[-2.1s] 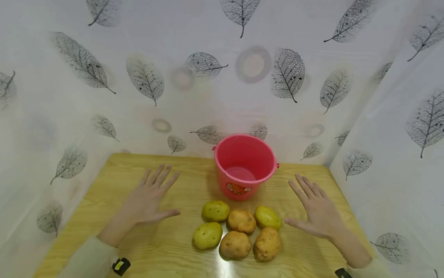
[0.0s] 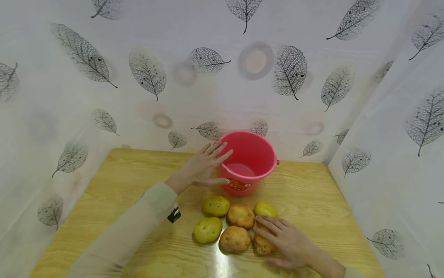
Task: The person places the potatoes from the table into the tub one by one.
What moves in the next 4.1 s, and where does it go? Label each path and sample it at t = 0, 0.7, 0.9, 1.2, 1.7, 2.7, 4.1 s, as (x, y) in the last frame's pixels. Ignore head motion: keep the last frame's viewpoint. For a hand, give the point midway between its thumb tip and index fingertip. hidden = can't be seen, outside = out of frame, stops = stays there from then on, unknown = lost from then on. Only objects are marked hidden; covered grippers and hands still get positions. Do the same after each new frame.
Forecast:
brown speckled potato: (264, 243) (263, 244) (262, 243) (266, 237) (266, 220) (262, 186) (257, 155)
right hand: (259, 245) (257, 247) (258, 246) (261, 241) (260, 224) (255, 190) (251, 158)

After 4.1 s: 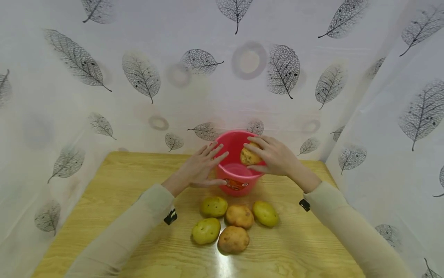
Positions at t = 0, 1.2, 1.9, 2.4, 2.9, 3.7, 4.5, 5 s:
brown speckled potato: (250, 154) (249, 156) (240, 171) stops
right hand: (246, 158) (244, 159) (243, 159) (243, 154) (248, 155) (253, 173) (257, 201) (255, 211)

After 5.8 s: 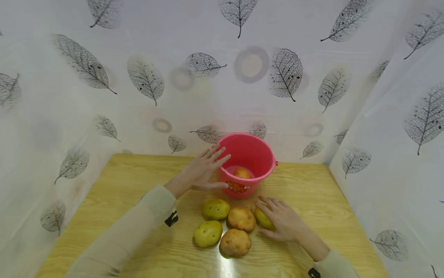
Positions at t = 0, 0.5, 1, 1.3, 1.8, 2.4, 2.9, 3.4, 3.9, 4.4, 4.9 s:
yellow-green potato: (264, 217) (264, 217) (264, 216) (265, 216) (266, 212) (267, 204) (268, 198) (268, 186) (266, 171) (261, 157) (257, 152)
right hand: (257, 216) (257, 217) (258, 216) (259, 217) (260, 213) (261, 206) (261, 199) (260, 187) (258, 173) (254, 160) (250, 154)

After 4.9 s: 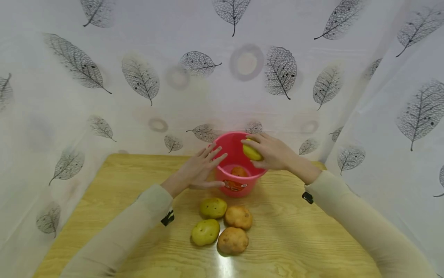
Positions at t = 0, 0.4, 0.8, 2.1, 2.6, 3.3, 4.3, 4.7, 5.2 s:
yellow-green potato: (253, 151) (252, 148) (251, 149) (242, 168) stops
right hand: (246, 152) (247, 150) (245, 151) (246, 153) (247, 151) (248, 152) (247, 176) (244, 187) (241, 205)

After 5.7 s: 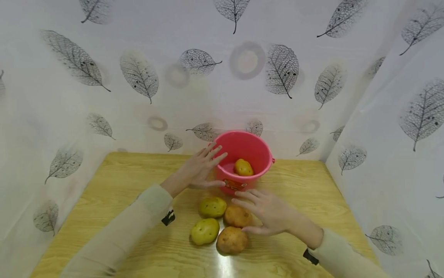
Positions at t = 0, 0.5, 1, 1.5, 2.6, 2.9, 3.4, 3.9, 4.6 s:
round brown potato: (238, 216) (238, 216) (238, 216) (235, 216) (243, 216) (248, 215) (250, 215) (249, 212) (247, 198)
right hand: (237, 216) (233, 218) (230, 216) (230, 215) (239, 217) (244, 217) (245, 217) (245, 214) (241, 202)

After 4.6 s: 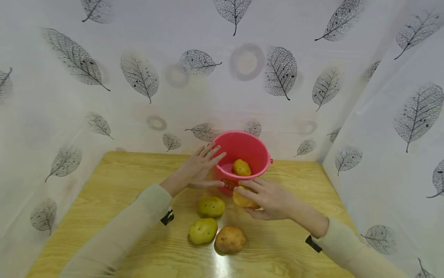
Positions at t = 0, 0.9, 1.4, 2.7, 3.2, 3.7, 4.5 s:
round brown potato: (246, 198) (247, 167) (246, 156) (244, 157) (239, 161) (235, 165) (228, 166)
right hand: (240, 202) (243, 170) (241, 159) (241, 159) (236, 163) (235, 162) (238, 155)

